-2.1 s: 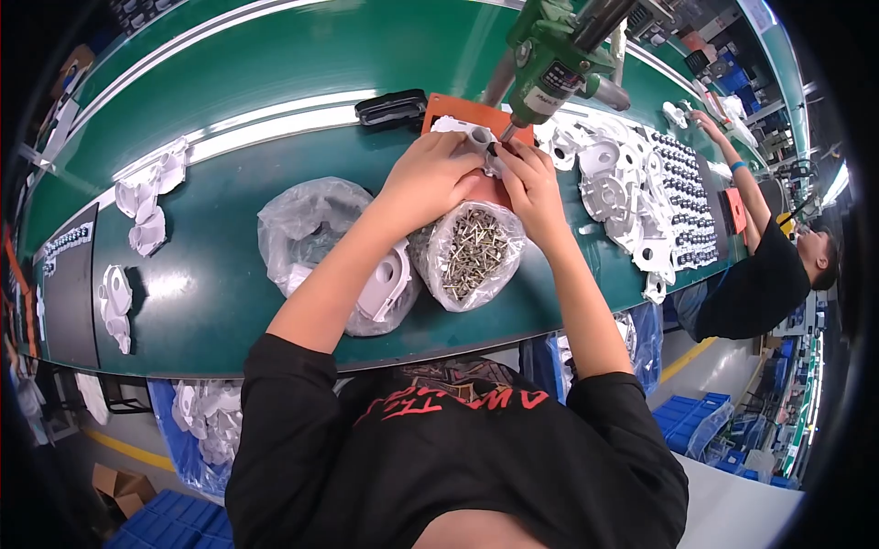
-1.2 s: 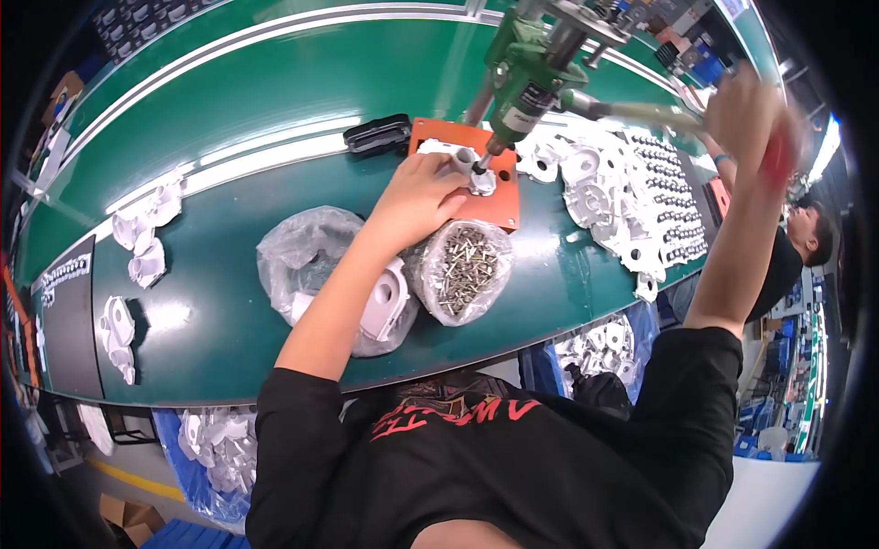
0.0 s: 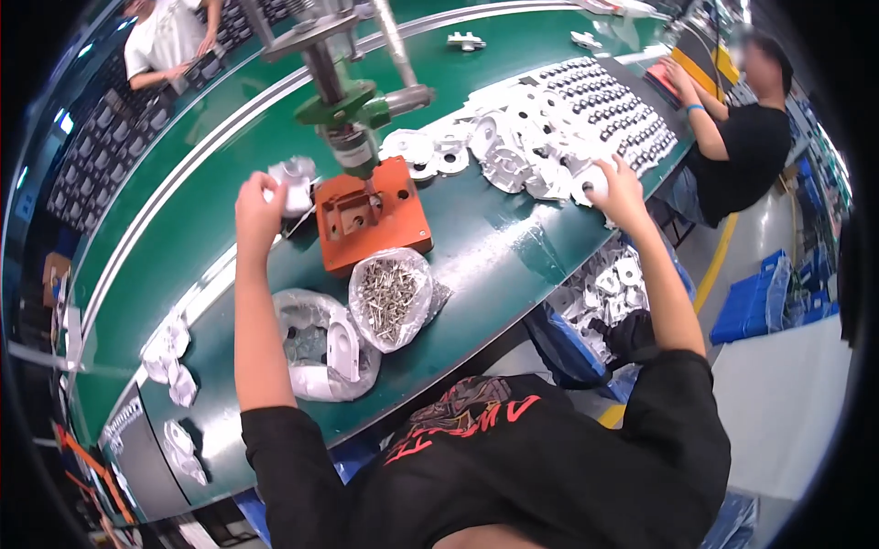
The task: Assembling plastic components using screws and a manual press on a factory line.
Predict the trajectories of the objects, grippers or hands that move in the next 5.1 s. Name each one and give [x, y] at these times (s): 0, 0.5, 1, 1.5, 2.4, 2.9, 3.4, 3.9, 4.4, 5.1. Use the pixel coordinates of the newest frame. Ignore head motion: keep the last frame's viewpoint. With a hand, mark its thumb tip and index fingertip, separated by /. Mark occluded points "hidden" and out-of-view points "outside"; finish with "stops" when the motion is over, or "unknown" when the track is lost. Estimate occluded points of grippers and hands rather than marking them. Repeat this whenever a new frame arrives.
white plastic housing assembly: [293, 185] [280, 203] stops
white plastic housing shell: [190, 467] [190, 467] [185, 458] [183, 420] [385, 356] [389, 341] [328, 282] [364, 198] [363, 205] [358, 211]
white plastic plate with pegs: [591, 185] [591, 191] [593, 192] [565, 226] [411, 347] [410, 334] [354, 285] [379, 200] [382, 208] [384, 217]
left hand: [285, 182]/[275, 181] [213, 293]/[197, 284] [189, 453]/[178, 454] [164, 419]/[168, 405] [357, 324]/[381, 318] [355, 325]/[362, 306] [344, 301]/[325, 292] [358, 215]/[360, 205] [362, 221]/[361, 208] [301, 329]/[300, 323]
right hand: [589, 192]/[599, 159] [586, 196]/[596, 176] [594, 204]/[595, 188] [600, 191]/[561, 214] [401, 272]/[397, 297] [409, 248]/[401, 294] [384, 255]/[384, 264] [381, 281]/[383, 276] [383, 282]/[385, 276] [384, 289]/[383, 280]

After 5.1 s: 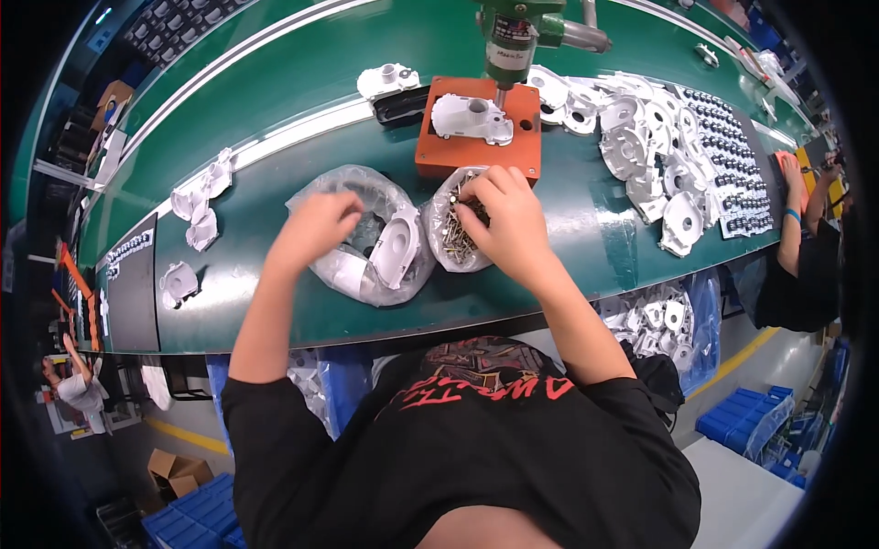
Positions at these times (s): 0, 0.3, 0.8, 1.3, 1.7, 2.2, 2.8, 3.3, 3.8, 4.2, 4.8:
metal press lever: [589, 12] [589, 12] [589, 12] [589, 12] [589, 12] [589, 12] [589, 12] [589, 12] [589, 12] [589, 12] outside
small black plastic cap: hidden hidden [378, 214] [350, 204] [406, 113] [489, 112] [494, 119] stops
small metal screw: hidden hidden [465, 192] [500, 175] [543, 170] [570, 179] [547, 161] [500, 113] [499, 118] [497, 118] [488, 117]
left hand: [354, 213]/[355, 206] [365, 228]/[359, 216] [387, 222]/[384, 211] [345, 194]/[339, 188] [398, 100]/[396, 100] [484, 95]/[485, 89] [494, 109]/[496, 104] [466, 145]/[469, 124] [474, 149]/[479, 130] stops
right hand: [465, 207]/[469, 197] [465, 206]/[471, 200] [472, 196]/[475, 191] [505, 173]/[497, 175] [558, 169]/[548, 159] [575, 178]/[569, 172] [549, 162]/[545, 156] [503, 114]/[508, 107] [506, 123]/[507, 115] [518, 136]/[511, 119] unknown

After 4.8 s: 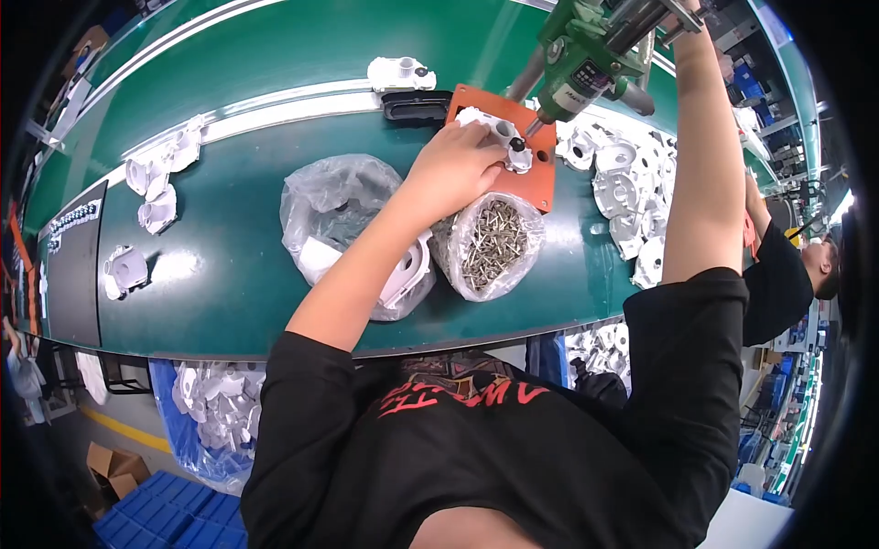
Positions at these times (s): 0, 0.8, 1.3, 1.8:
metal press lever: [646, 52] [723, 121] [635, 51] [635, 51]
white plastic housing shell: [496, 137] [498, 136] [351, 77] [394, 47]
white plastic plate with pegs: [518, 162] [518, 160] [349, 90] [395, 55]
left hand: [498, 167]/[502, 157] [510, 146]/[508, 117] [367, 70]/[353, 63] [392, 54]/[384, 26]
right hand: outside [799, 115]/[751, 66] [671, 134]/[654, 117] [652, 194]/[637, 185]

